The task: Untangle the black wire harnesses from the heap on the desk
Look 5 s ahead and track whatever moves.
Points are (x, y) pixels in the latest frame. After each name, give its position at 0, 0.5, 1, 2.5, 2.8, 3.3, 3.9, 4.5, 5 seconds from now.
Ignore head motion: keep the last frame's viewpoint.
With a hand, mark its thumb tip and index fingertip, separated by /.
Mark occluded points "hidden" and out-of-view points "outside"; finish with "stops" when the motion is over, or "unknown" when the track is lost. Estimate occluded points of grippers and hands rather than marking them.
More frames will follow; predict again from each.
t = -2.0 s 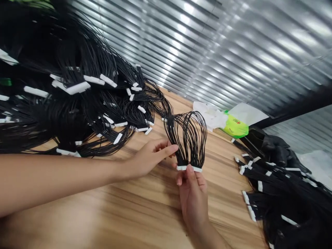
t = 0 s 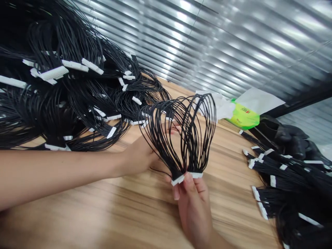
black wire harness with white connectors: (182, 136) (180, 136) (180, 135) (192, 135) (193, 134) (195, 134) (202, 135) (186, 140) (186, 138)
left hand: (172, 145)/(180, 140) (175, 149)/(183, 154) (178, 156)/(181, 157) (179, 152)/(173, 155) (180, 151)/(176, 156) (170, 138)/(169, 145) (170, 129)/(175, 125) (166, 120)/(171, 117) (173, 134)/(182, 137)
right hand: (185, 175)/(180, 178) (184, 170)/(177, 174) (184, 169)/(177, 170) (190, 164)/(183, 167) (193, 163)/(186, 167) (193, 162)/(185, 167) (199, 168)/(191, 175) (189, 178)/(185, 183) (193, 172)/(187, 174)

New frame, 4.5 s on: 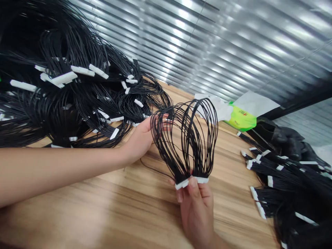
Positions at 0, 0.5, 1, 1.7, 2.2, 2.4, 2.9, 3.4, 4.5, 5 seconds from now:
black wire harness with white connectors: (187, 140) (187, 139) (180, 140) (176, 140) (173, 141) (194, 137) (197, 136) (195, 136) (191, 136) (190, 133)
left hand: (168, 122)/(172, 119) (175, 135)/(183, 138) (177, 140)/(177, 143) (177, 147)/(179, 151) (179, 154)/(179, 155) (176, 144)/(181, 140) (173, 149)/(176, 159) (181, 148)/(175, 150) (180, 152)/(173, 153) (178, 151)/(173, 152)
right hand: (190, 177)/(186, 182) (194, 171)/(188, 173) (188, 174)/(183, 176) (187, 173)/(182, 176) (182, 173)/(174, 178) (194, 165)/(186, 170) (198, 164)/(191, 170) (195, 163)/(187, 169) (191, 163)/(183, 168) (190, 160)/(180, 162)

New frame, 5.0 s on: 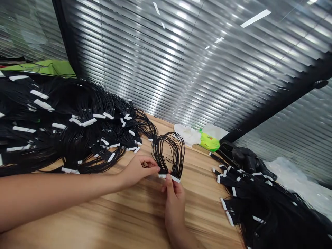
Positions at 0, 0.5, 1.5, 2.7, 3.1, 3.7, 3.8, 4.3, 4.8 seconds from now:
black wire harness with white connectors: (169, 155) (169, 153) (169, 157) (156, 161) (155, 159) (156, 157) (156, 158) (168, 154) (175, 155)
left hand: (161, 169)/(158, 171) (156, 163)/(153, 166) (152, 153)/(157, 146) (159, 159)/(159, 161) (163, 167)/(160, 168) (162, 165)/(161, 166) (162, 165)/(162, 166) (161, 165)/(163, 161) (159, 167)/(159, 172)
right hand: (168, 174)/(164, 178) (169, 173)/(164, 182) (170, 180)/(165, 186) (162, 181)/(156, 186) (162, 180)/(155, 189) (160, 180)/(154, 184) (160, 181)/(154, 184) (169, 177)/(165, 181) (173, 175)/(171, 177)

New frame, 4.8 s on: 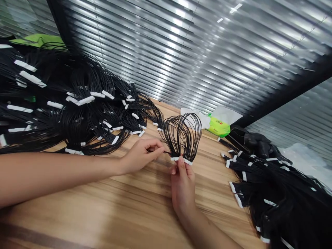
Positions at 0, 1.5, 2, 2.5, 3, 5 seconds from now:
black wire harness with white connectors: (182, 137) (183, 137) (165, 143) (162, 145) (160, 143) (157, 144)
left hand: (165, 149)/(164, 154) (161, 140)/(158, 144) (158, 137)/(157, 138) (162, 141)/(163, 145) (168, 149)/(164, 154) unknown
right hand: (180, 156)/(177, 159) (186, 156)/(182, 162) (170, 164)/(167, 172) (168, 167)/(164, 174) (167, 163)/(161, 169) (165, 165)/(159, 169)

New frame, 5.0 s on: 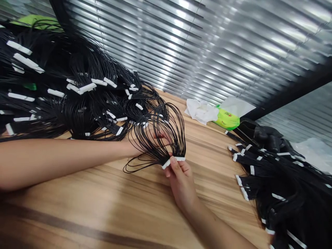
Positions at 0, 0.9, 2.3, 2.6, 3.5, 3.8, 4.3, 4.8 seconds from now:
black wire harness with white connectors: (162, 136) (171, 132) (183, 130) (182, 130) (182, 130) (180, 130) (180, 130) (185, 128)
right hand: (171, 157)/(164, 161) (178, 154)/(172, 157) (186, 150)/(181, 151) (185, 150)/(180, 151) (185, 150)/(180, 151) (183, 151)/(177, 154) (182, 150)/(176, 152) (190, 147)/(187, 154)

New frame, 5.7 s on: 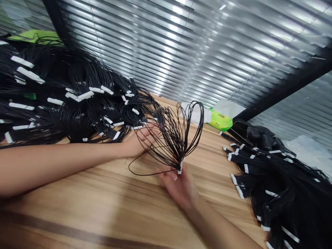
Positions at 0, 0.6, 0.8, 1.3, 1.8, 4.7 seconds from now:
black wire harness with white connectors: (174, 137) (189, 127) (191, 126) (188, 127) (166, 135) (160, 139)
right hand: (181, 159)/(177, 170) (195, 143)/(193, 146) (196, 141)/(194, 143) (194, 144)/(191, 147) (176, 153)/(173, 157) (172, 154)/(169, 158)

